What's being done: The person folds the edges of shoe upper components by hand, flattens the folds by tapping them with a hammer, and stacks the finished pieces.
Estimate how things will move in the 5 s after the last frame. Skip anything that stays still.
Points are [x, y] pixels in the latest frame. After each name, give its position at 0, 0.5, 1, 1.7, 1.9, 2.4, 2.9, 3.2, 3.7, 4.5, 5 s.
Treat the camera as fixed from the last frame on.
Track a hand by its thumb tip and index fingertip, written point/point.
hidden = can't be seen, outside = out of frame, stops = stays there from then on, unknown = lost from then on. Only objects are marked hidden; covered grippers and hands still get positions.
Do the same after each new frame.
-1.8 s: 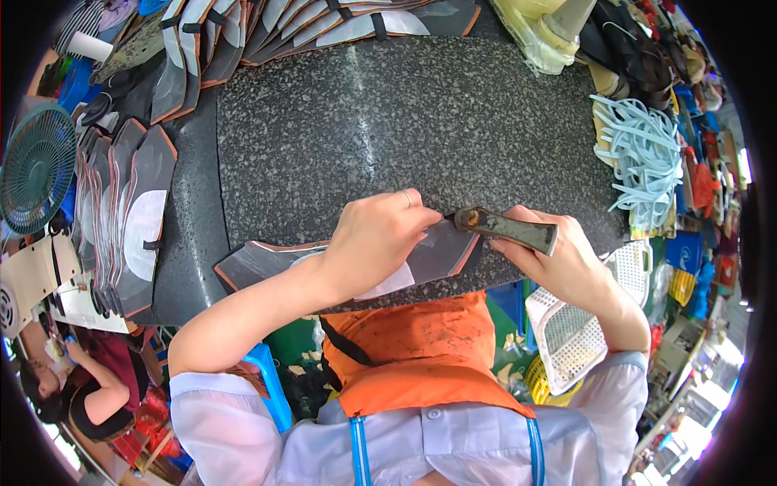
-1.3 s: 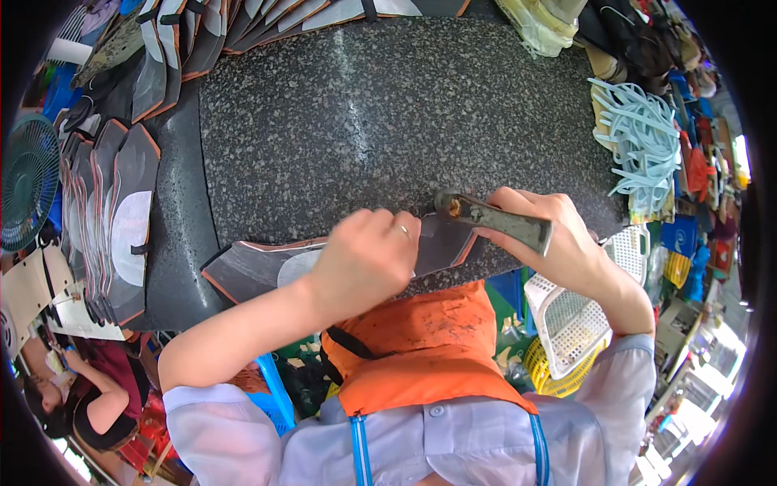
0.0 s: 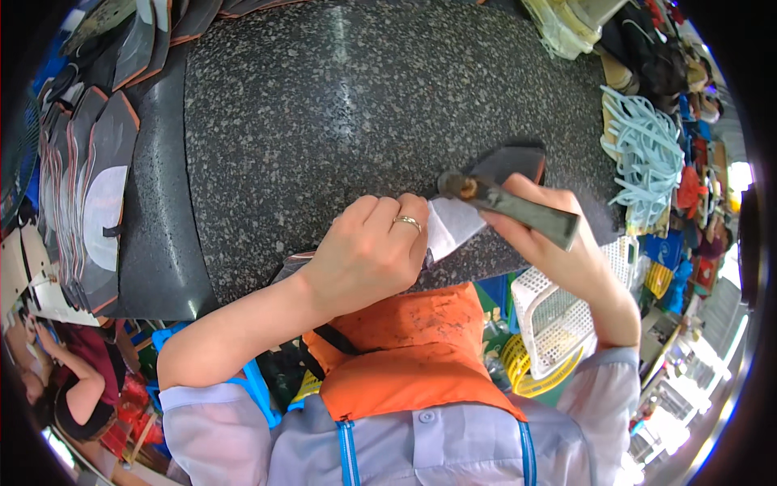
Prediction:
metal hammer with wooden handle: [504, 205] [505, 189] [476, 227] [396, 273] [378, 281] [360, 276] [551, 153] [582, 188] [579, 176] [571, 158] [555, 143]
grey shoe upper with white patch: [431, 231] [425, 221] [413, 228] [393, 240] [378, 243] [370, 241] [411, 236] hidden outside outside outside
grey shoe upper with white patch: [106, 213] [106, 213] [106, 213] [106, 213] [106, 213] [106, 213] [106, 213] [106, 213] [106, 213] [106, 213] [187, 298]
stack of grey shoe uppers: [73, 204] [73, 204] [73, 204] [73, 204] [73, 204] [73, 204] [73, 204] [73, 204] [73, 204] [102, 179] [142, 259]
left hand: [406, 225]/[415, 210] [391, 222]/[403, 202] [374, 233]/[383, 221] [318, 269]/[326, 256] [303, 276]/[310, 259] [289, 281]/[287, 271] [409, 271]/[404, 202] unknown
right hand: [498, 219]/[507, 202] [483, 226]/[495, 212] [461, 230]/[476, 219] [405, 275]/[370, 254] [394, 274]/[374, 251] [369, 279]/[357, 254] [515, 161]/[527, 135] [584, 165]/[585, 156] [580, 141]/[574, 154] [571, 131]/[582, 117] [523, 146]/[537, 122]

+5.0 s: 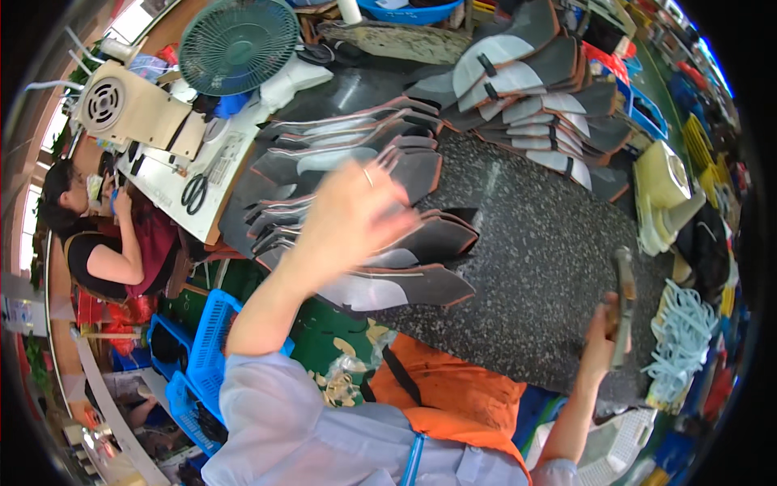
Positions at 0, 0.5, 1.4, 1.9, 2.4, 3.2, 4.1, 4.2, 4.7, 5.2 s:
metal hammer with wooden handle: [619, 310] [414, 267] [555, 338] [549, 336] [557, 351] [572, 353] [550, 355] [544, 356] [585, 332] [583, 338]
grey shoe upper with white patch: [368, 289] [380, 281] [470, 347] [465, 348] [473, 350] [468, 334] [468, 351] [471, 351] [519, 339] [524, 335]
stack of grey shoe uppers: [362, 243] [329, 191] stops
left hand: [395, 210]/[390, 185] [379, 247]/[381, 238] [435, 321]/[433, 311] [528, 355]/[533, 337] [529, 342]/[523, 333] [525, 320]/[534, 315] [495, 340]/[500, 336] [490, 339]/[497, 333] [540, 317]/[538, 310] [526, 317]/[542, 306]
right hand: [599, 307]/[613, 294] [432, 280]/[444, 269] [550, 349]/[560, 335] [545, 349]/[556, 335] [557, 361]/[568, 348] [568, 365]/[572, 355] [546, 360]/[561, 349] [541, 361]/[557, 352] [576, 340]/[590, 336] [572, 340]/[585, 338]

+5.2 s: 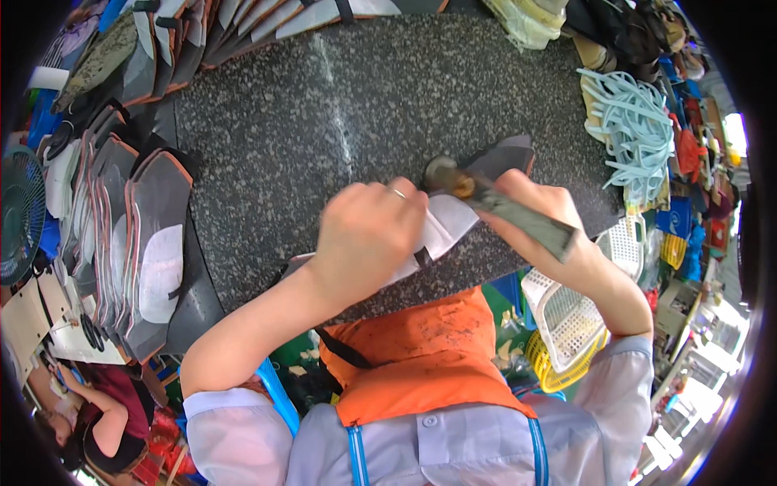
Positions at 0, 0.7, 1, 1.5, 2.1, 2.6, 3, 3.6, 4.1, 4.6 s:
metal hammer with wooden handle: [500, 207] [463, 237] [444, 249] [405, 290] [467, 234] [428, 271] [415, 288] [593, 213] [478, 156] [227, 288]
grey shoe upper with white patch: [419, 237] [405, 251] [399, 262] [398, 262] [438, 225] [438, 216] [436, 218] [460, 162] [270, 52] [270, 52]
left hand: [403, 220]/[414, 197] [373, 256]/[374, 240] [353, 266]/[354, 255] [328, 297]/[329, 295] [365, 279]/[369, 271] [337, 290]/[336, 279] [344, 298]/[345, 286] [450, 201]/[453, 130] [180, 253]/[140, 231] [221, 291]/[209, 273]
right hand: [485, 217]/[503, 205] [456, 239]/[460, 216] [426, 256]/[439, 241] [402, 297]/[402, 268] [453, 266]/[450, 244] [427, 287]/[411, 265] [421, 295]/[417, 272] [558, 216]/[551, 192] [453, 174]/[448, 157] [238, 290]/[224, 272]

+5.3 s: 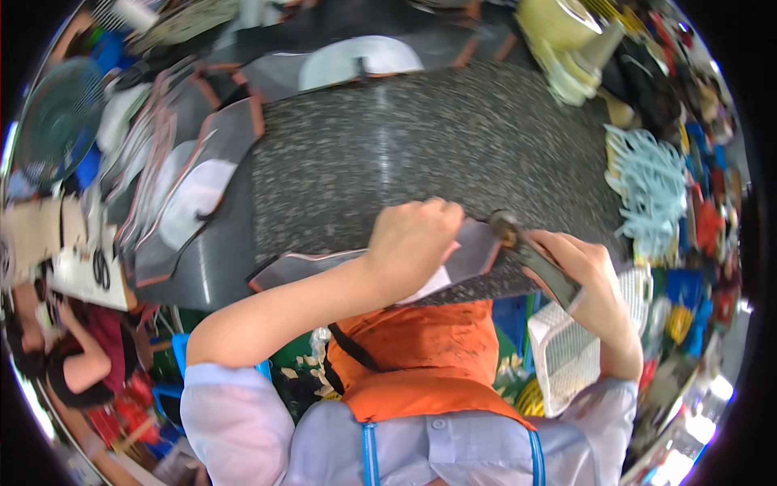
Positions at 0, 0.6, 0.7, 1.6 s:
metal hammer with wooden handle: [534, 259] [509, 248] [512, 245] [484, 269]
grey shoe upper with white patch: [388, 270] [375, 275] [388, 273] [414, 287]
left hand: [451, 248]/[447, 235] [440, 243]/[453, 234] [438, 245]/[445, 233] [412, 268]/[409, 262]
right hand: [529, 267]/[531, 241] [513, 250]/[521, 238] [509, 251]/[521, 238] [487, 273]/[496, 259]

